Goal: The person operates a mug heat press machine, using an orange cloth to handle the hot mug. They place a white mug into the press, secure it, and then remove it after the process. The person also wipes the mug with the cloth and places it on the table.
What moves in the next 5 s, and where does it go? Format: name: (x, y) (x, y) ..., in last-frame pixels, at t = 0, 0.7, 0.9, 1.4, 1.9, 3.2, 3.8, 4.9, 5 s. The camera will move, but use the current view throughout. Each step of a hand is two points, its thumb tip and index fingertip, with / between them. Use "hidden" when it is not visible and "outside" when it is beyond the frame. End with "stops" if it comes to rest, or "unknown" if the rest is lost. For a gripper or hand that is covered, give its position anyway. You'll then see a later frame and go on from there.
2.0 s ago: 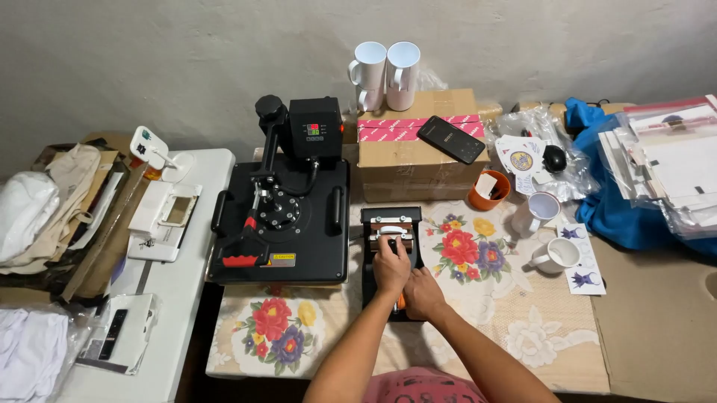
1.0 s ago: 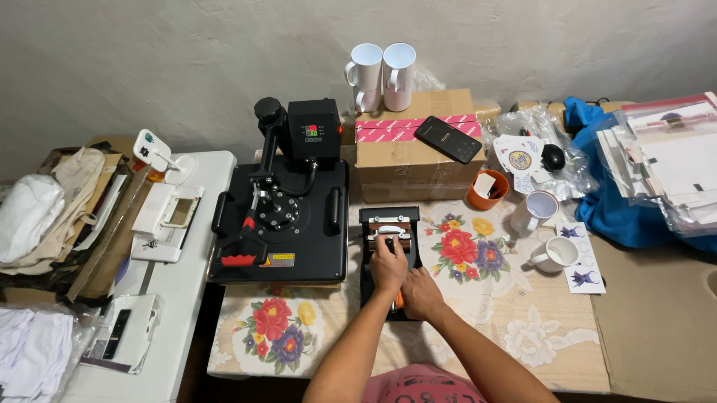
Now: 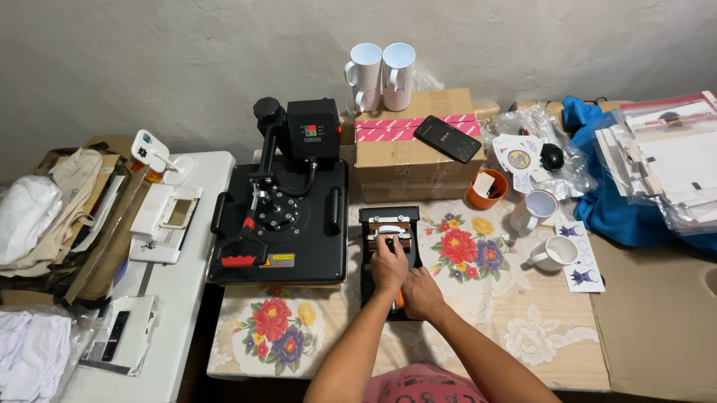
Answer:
left hand: (395, 236)/(391, 241) (394, 236)/(390, 242) (394, 235)/(390, 241) (394, 236)/(390, 241) (394, 236)/(390, 240) (396, 236)/(391, 240) (397, 235)/(391, 242) (390, 231)/(400, 254) (390, 230)/(398, 257)

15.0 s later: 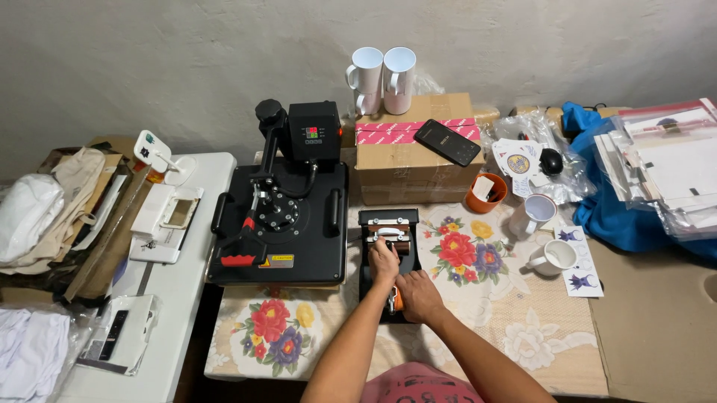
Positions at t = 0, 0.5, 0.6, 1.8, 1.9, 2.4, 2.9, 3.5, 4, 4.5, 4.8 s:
left hand: (381, 237)/(399, 259) (380, 238)/(398, 259) (381, 236)/(399, 261) (399, 244)/(402, 258) (400, 244)/(402, 258) (399, 241)/(403, 256) (398, 239)/(401, 255) (398, 240)/(399, 259) (396, 241)/(396, 262) stops

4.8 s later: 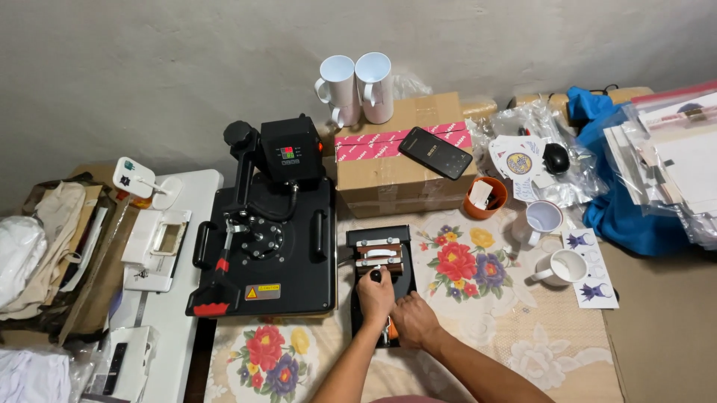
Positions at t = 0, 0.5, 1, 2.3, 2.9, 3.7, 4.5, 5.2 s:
right hand: (405, 329)/(399, 318) (405, 327)/(400, 318) (399, 328)/(395, 318) (401, 324)/(394, 311) (400, 325)/(397, 316) (405, 325)/(399, 318) (402, 327)/(400, 318) (394, 316)/(391, 302)

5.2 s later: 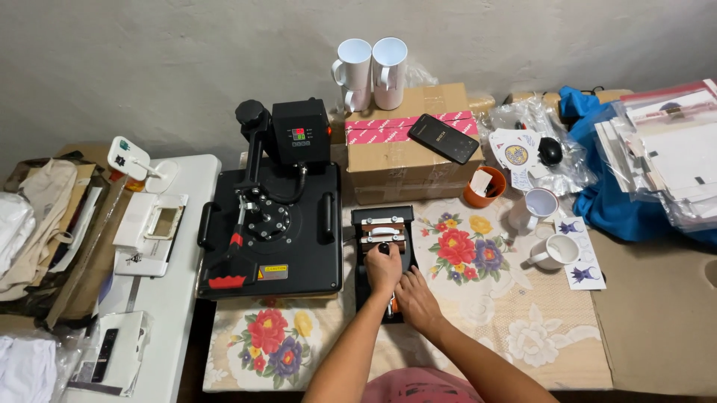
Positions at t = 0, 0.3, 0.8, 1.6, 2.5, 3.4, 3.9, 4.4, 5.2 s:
orange cloth: (397, 305) (402, 294) (409, 285) (411, 303) (408, 304) (406, 308) (397, 299) (397, 300) (403, 297)
right hand: (399, 297)/(396, 283) (407, 293)/(391, 279) (406, 307)/(400, 295) (416, 303)/(417, 299) (407, 293)/(412, 283) (410, 331)/(399, 283) (404, 299)/(393, 278) (406, 302)/(399, 289) (392, 323)/(397, 280)

